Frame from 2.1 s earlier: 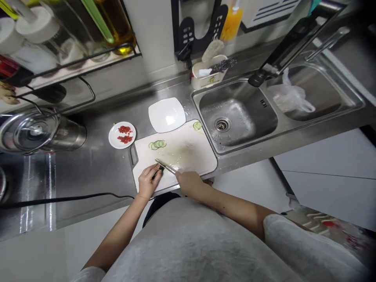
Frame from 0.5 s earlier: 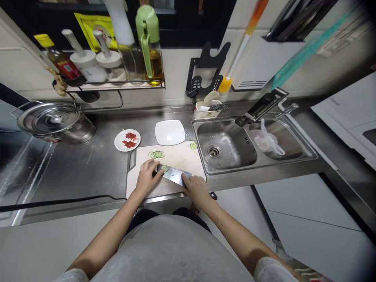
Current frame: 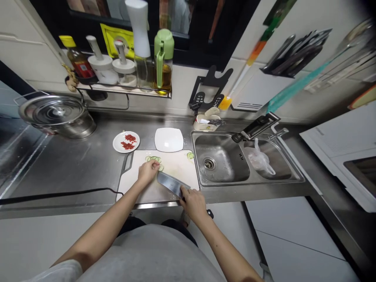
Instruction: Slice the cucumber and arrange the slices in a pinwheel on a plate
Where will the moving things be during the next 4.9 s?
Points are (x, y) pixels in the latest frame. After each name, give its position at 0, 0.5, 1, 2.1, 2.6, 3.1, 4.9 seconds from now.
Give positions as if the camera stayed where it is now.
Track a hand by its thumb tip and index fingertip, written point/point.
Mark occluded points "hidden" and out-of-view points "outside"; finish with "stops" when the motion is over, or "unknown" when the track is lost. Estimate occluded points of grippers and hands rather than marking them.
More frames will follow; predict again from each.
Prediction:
kitchen cleaver: (173, 186) (177, 186) (166, 181) (156, 182) (154, 180) (154, 179) (156, 183)
left hand: (159, 166)/(159, 165) (158, 158)/(158, 158) (146, 176)/(148, 174) (145, 180)/(148, 176) stops
right hand: (181, 198)/(182, 187) (184, 199)/(185, 189) (173, 192)/(174, 193) (166, 195)/(164, 195) stops

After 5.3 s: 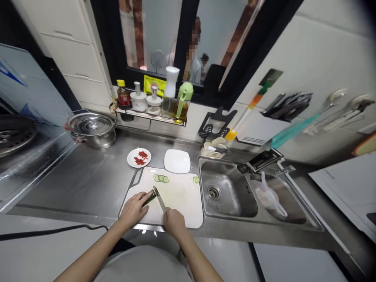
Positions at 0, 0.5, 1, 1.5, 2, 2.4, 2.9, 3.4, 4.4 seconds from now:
kitchen cleaver: (161, 201) (162, 201) (162, 200) (160, 203) (163, 208) (171, 208) (171, 208) (170, 209) (160, 209)
dark green cucumber: (149, 198) (141, 183) (140, 172) (139, 176) (135, 176) stops
left hand: (147, 203)/(154, 191) (138, 189)/(141, 177) (138, 176)/(141, 166) (141, 179)/(142, 172) (152, 191)/(157, 196) (153, 196)/(154, 195) (148, 197)/(153, 190) (148, 192)/(154, 191) (146, 194)/(148, 192)
right hand: (168, 213)/(167, 214) (168, 212)/(167, 213) (168, 212)/(167, 213) (167, 213)/(167, 214) (171, 218)/(174, 223) (180, 218)/(184, 225) (179, 220)/(181, 225) (178, 219)/(180, 225) (169, 220)/(168, 221)

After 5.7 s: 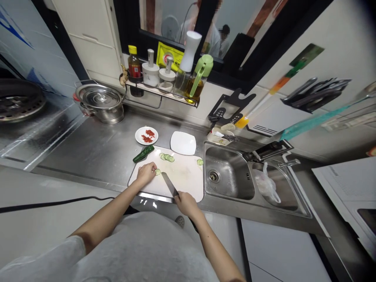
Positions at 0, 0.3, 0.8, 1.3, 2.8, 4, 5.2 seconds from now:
kitchen cleaver: (170, 186) (176, 187) (179, 184) (186, 185) (187, 187) (170, 189) (167, 185)
thin cucumber slice: (172, 159) (172, 159) (172, 159) (172, 159) (172, 159) (160, 175) (160, 176)
thin cucumber slice: (157, 172) (155, 172) (146, 171) hidden (145, 171) hidden hidden
left hand: (154, 172)/(156, 169) (152, 171)/(152, 169) (143, 171)/(144, 168) (163, 162)/(163, 160) (171, 159)/(172, 160) (157, 173)/(159, 171) (157, 173)/(160, 171)
right hand: (177, 196)/(177, 198) (181, 198)/(181, 200) (183, 195)/(183, 197) (190, 196)/(189, 197) (191, 198)/(190, 201) (177, 201)/(176, 203) (174, 198)/(173, 198)

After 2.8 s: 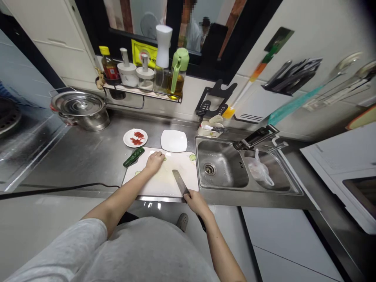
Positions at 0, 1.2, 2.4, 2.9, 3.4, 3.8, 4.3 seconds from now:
kitchen cleaver: (181, 183) (164, 188) (161, 185) (162, 185) (179, 182) (176, 180) (175, 181)
thin cucumber slice: (163, 158) (153, 175) (153, 176) (154, 175) (155, 174) (142, 174) (139, 173)
left hand: (163, 158)/(164, 159) (150, 173)/(152, 171) (150, 174)/(153, 172) (151, 174)/(153, 172) (151, 174)/(155, 172) (139, 172)/(141, 171) (134, 173)/(137, 171)
right hand: (186, 194)/(185, 197) (172, 199)/(172, 200) (169, 196)/(168, 196) (169, 195)/(168, 196) (182, 191)/(182, 194) (179, 190)/(180, 193) (179, 190)/(180, 194)

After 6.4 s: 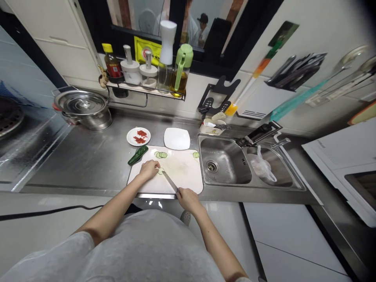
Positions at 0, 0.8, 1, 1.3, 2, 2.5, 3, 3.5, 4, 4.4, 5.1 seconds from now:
kitchen cleaver: (171, 183) (169, 179) (168, 179) (169, 180) (177, 188) (177, 185) (180, 179) (181, 179) (182, 180) (175, 182) (171, 184)
thin cucumber slice: (161, 171) (161, 171) (161, 171) (161, 171) (163, 171) (144, 171) hidden hidden hidden hidden hidden
thin cucumber slice: (164, 155) (164, 155) (164, 155) (164, 155) (164, 155) (164, 155) (164, 154) (164, 154) (164, 158) (160, 172) (160, 172)
left hand: (157, 169)/(159, 167) (157, 169)/(159, 167) (157, 169)/(159, 167) (158, 171)/(159, 167) (161, 170)/(161, 169) (142, 170)/(143, 167) (164, 155)/(164, 151) (164, 155)/(164, 152) (163, 158)/(164, 156) (156, 169)/(159, 166) (156, 171)/(159, 168)
right hand: (179, 192)/(179, 194) (177, 189)/(175, 189) (177, 189)/(175, 189) (178, 190)/(176, 189) (187, 198)/(184, 200) (184, 194)/(184, 198) (186, 189)/(186, 192) (187, 189)/(187, 192) (188, 190)/(188, 193) (183, 192)/(183, 195) (179, 193)/(179, 196)

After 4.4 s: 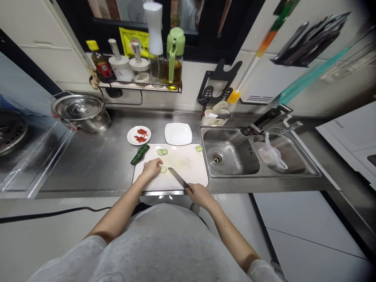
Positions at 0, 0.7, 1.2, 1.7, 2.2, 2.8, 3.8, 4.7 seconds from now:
kitchen cleaver: (179, 179) (175, 181) (173, 180) (172, 178) (174, 178) (183, 174) stops
thin cucumber slice: (164, 151) (164, 151) (164, 151) (164, 151) (164, 151) (164, 151) (164, 151) (166, 166)
left hand: (159, 167)/(162, 164) (159, 169)/(162, 166) (159, 169)/(162, 166) (159, 169)/(162, 166) (159, 169)/(162, 166) (158, 170)/(157, 169) (159, 156)/(159, 152) (164, 164)/(164, 162)
right hand: (188, 188)/(188, 191) (184, 190)/(184, 192) (181, 188)/(180, 189) (180, 186)/(179, 187) (182, 186)/(182, 188) (188, 183)/(189, 187) stops

